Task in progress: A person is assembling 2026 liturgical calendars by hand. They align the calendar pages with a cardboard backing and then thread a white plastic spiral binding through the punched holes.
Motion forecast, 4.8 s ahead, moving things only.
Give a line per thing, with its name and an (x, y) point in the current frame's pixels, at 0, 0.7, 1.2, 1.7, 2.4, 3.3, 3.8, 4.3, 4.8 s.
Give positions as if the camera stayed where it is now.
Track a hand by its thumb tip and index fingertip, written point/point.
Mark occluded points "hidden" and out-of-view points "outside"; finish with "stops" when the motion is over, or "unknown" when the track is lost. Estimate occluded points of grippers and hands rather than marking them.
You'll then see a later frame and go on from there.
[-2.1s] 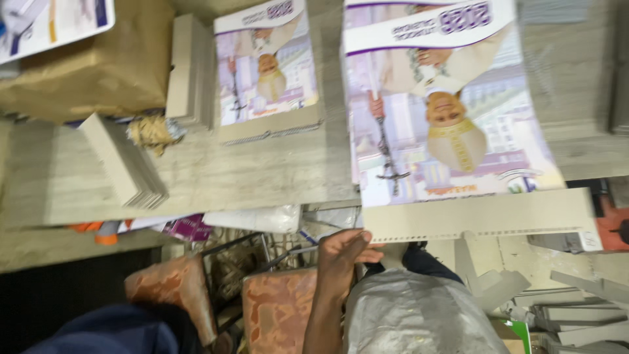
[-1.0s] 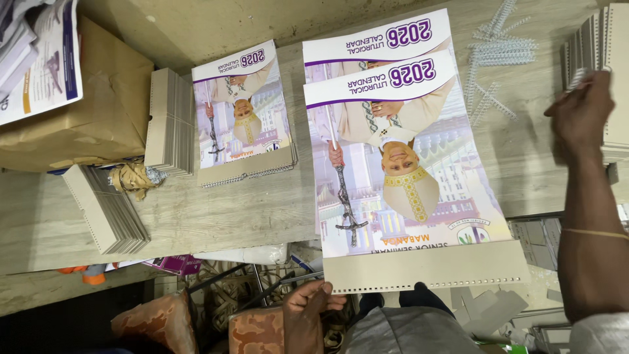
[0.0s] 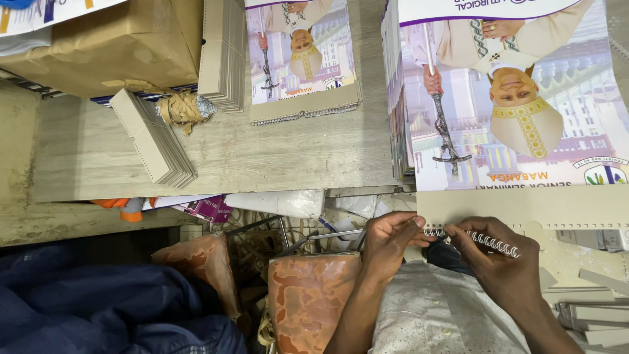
2026 liturgical calendar: (516, 98) (517, 95) (516, 98) (536, 84) (502, 86) (506, 76) (518, 75) (521, 84) (511, 83)
punched cardboard strip: (526, 208) (527, 207) (531, 205) (531, 201) (494, 213) (485, 202) (509, 200) (514, 201) (497, 200)
white spiral binding: (474, 237) (470, 235) (468, 225) (483, 214) (447, 221) (441, 210) (455, 205) (461, 214) (446, 214)
white spiral binding: hidden hidden hidden hidden outside outside (595, 234) (586, 237) (561, 219)
left hand: (424, 226)/(427, 221) (431, 234)/(428, 223) (436, 236)/(433, 232) (450, 224)/(438, 218) (433, 226)/(422, 246) (424, 215)/(413, 236) (504, 210)/(507, 235) (509, 212)/(514, 234) (512, 224)/(487, 240)
right hand: (452, 238)/(456, 239) (450, 234)/(464, 234) (466, 231)/(455, 241) (550, 230)/(514, 266) (626, 22)/(628, 31) outside (553, 246)/(548, 249) (543, 236)/(540, 230) (522, 237)/(508, 237)

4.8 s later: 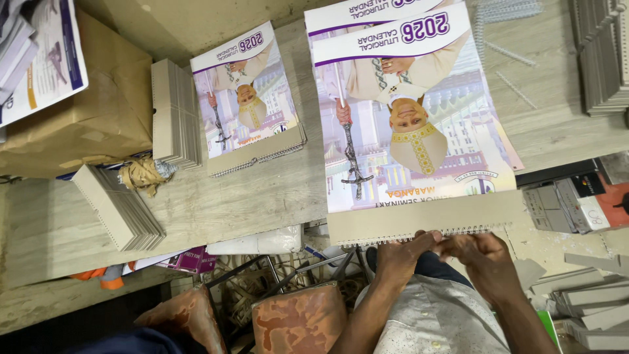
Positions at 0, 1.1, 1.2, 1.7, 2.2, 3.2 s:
2026 liturgical calendar: (411, 116) (384, 142) (325, 157) (229, 116) (239, 96) (239, 96)
punched cardboard strip: (428, 217) (387, 240) (333, 237) (241, 171) (249, 151) (249, 151)
white spiral binding: (374, 242) (330, 262) (281, 263) (213, 190) (225, 170) (225, 170)
white spiral binding: (472, 230) (429, 256) (372, 251) (266, 174) (271, 153) (271, 153)
2026 liturgical calendar: hidden (415, 77) (415, 77) (415, 77) (415, 77) (400, 98)
left hand: (440, 239)/(421, 257) (329, 248)/(330, 268) (283, 247)/(285, 265) (220, 188)/(210, 197) (272, 162)/(268, 159) (365, 198)/(370, 196)
right hand: (457, 248)/(448, 249) (449, 252)/(440, 264) (392, 246)/(382, 265) (275, 170)/(276, 160) (290, 162)/(301, 153) (547, 269)/(521, 277)

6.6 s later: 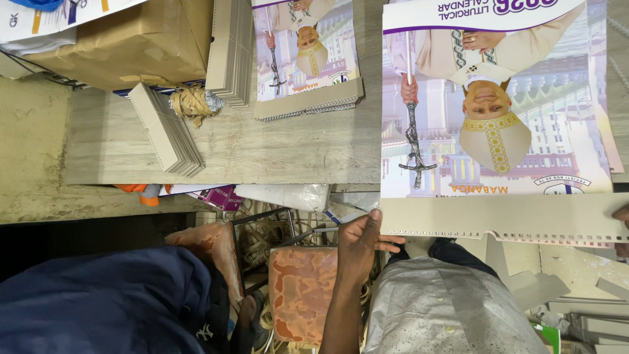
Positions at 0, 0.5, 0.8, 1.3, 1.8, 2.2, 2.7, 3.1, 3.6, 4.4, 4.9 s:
2026 liturgical calendar: (488, 106) (489, 103) (493, 102) (482, 111) (492, 103) (484, 112) (480, 116) (485, 119) (486, 121) (465, 101) (457, 98)
punched cardboard strip: (501, 217) (499, 217) (498, 215) (526, 200) (510, 193) (453, 223) (459, 225) (485, 232) (494, 237) (513, 198) (517, 178)
white spiral binding: hidden hidden hidden (619, 77) (538, 274) (433, 254) (442, 241) (438, 242) (436, 242) (400, 229) (397, 224)
left hand: (377, 217)/(383, 243) (381, 221)/(395, 237) (384, 220)/(395, 234) (381, 227)/(391, 237) (394, 228)/(395, 242) (393, 233)/(394, 248) (405, 248)/(405, 238) (402, 247)/(403, 237) (406, 242)/(396, 254) (418, 226)/(431, 243) (413, 220)/(411, 241)

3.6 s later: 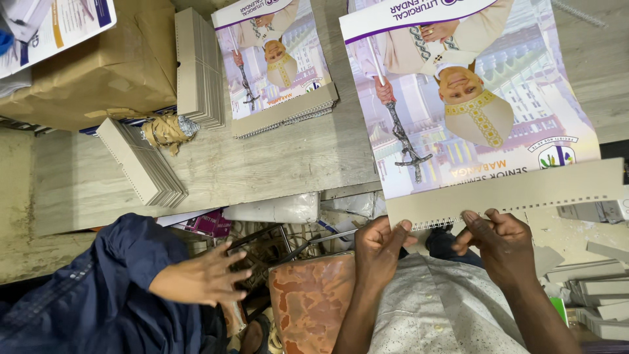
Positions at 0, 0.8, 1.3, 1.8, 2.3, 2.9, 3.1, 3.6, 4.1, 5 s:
2026 liturgical calendar: (465, 93) (437, 81) (430, 79) (432, 69) (439, 71) (444, 76) (444, 75) (441, 73) (442, 72) (454, 87)
punched cardboard strip: (504, 196) (447, 198) (441, 197) (439, 190) (454, 182) (463, 182) (464, 182) (455, 181) (456, 179) (472, 197)
white spiral binding: (437, 223) (393, 222) (387, 220) (386, 213) (395, 206) (405, 208) (406, 209) (400, 205) (402, 204) (412, 220)
white spiral binding: outside outside outside outside outside (531, 197) (527, 202) (516, 190) (518, 188) (531, 210)
left hand: (408, 227)/(400, 242) (416, 211)/(433, 225) (411, 206)/(413, 227) (413, 201)/(431, 219) (450, 195)/(458, 208) (466, 191)/(475, 211) (469, 191)/(479, 215) (473, 201)/(467, 210) (476, 199)/(467, 217) (424, 204)/(418, 211)
right hand: (467, 222)/(464, 231) outside (572, 66)/(617, 74) (587, 41)/(600, 69) outside (494, 211)/(490, 204) (492, 206)/(489, 200) (500, 213)/(490, 222) (514, 198)/(513, 208) (527, 203)/(504, 235)

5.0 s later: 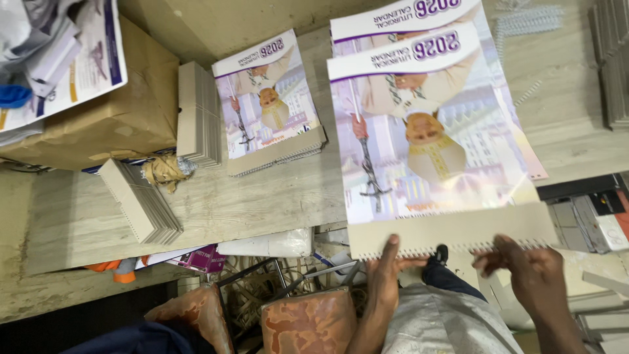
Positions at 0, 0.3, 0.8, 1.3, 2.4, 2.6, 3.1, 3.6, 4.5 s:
2026 liturgical calendar: (428, 133) (347, 133) (254, 82) (267, 93) stops
punched cardboard strip: (450, 232) (355, 233) (265, 145) (275, 148) stops
white spiral binding: (396, 255) (315, 257) (241, 163) (252, 165) stops
white spiral binding: (501, 246) (397, 246) (296, 149) stops
2026 liturgical calendar: (423, 25) (423, 25) (423, 25) (423, 25) (428, 85) (428, 87) (429, 88) (447, 130) (443, 133)
left hand: (404, 241)/(401, 246) (292, 240)/(264, 230) (225, 152)/(218, 153) (342, 174)/(331, 153) (409, 189)/(399, 195) (415, 194)/(399, 197) (408, 181)/(404, 183) (422, 230)/(421, 234) (366, 244)/(361, 250)
right hand: (498, 240)/(481, 269) (403, 244)/(401, 250) (288, 145)/(292, 142) (317, 196)/(327, 187) (428, 260)/(416, 258) (438, 260)/(421, 257) (436, 262)/(424, 260) (550, 319)/(534, 330) outside

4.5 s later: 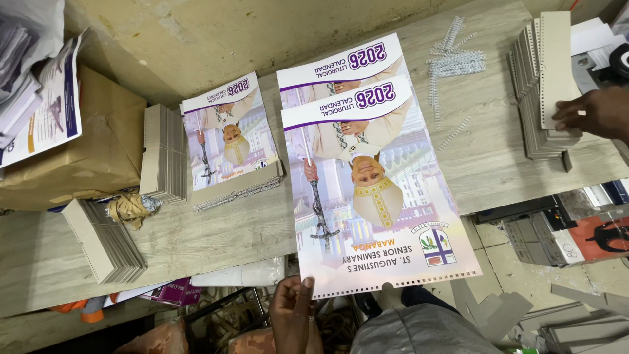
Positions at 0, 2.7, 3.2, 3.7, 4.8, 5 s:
punched cardboard strip: (558, 71) (370, 269) (389, 265) (370, 268) (354, 287) (346, 288)
white spiral binding: (453, 136) (453, 136) (453, 136) hidden (331, 305) (336, 308)
left hand: (309, 285)/(306, 291) (318, 297)/(323, 295) (315, 302)/(318, 299) (316, 295)/(322, 297) (333, 314)/(334, 295) (332, 311)/(331, 290)

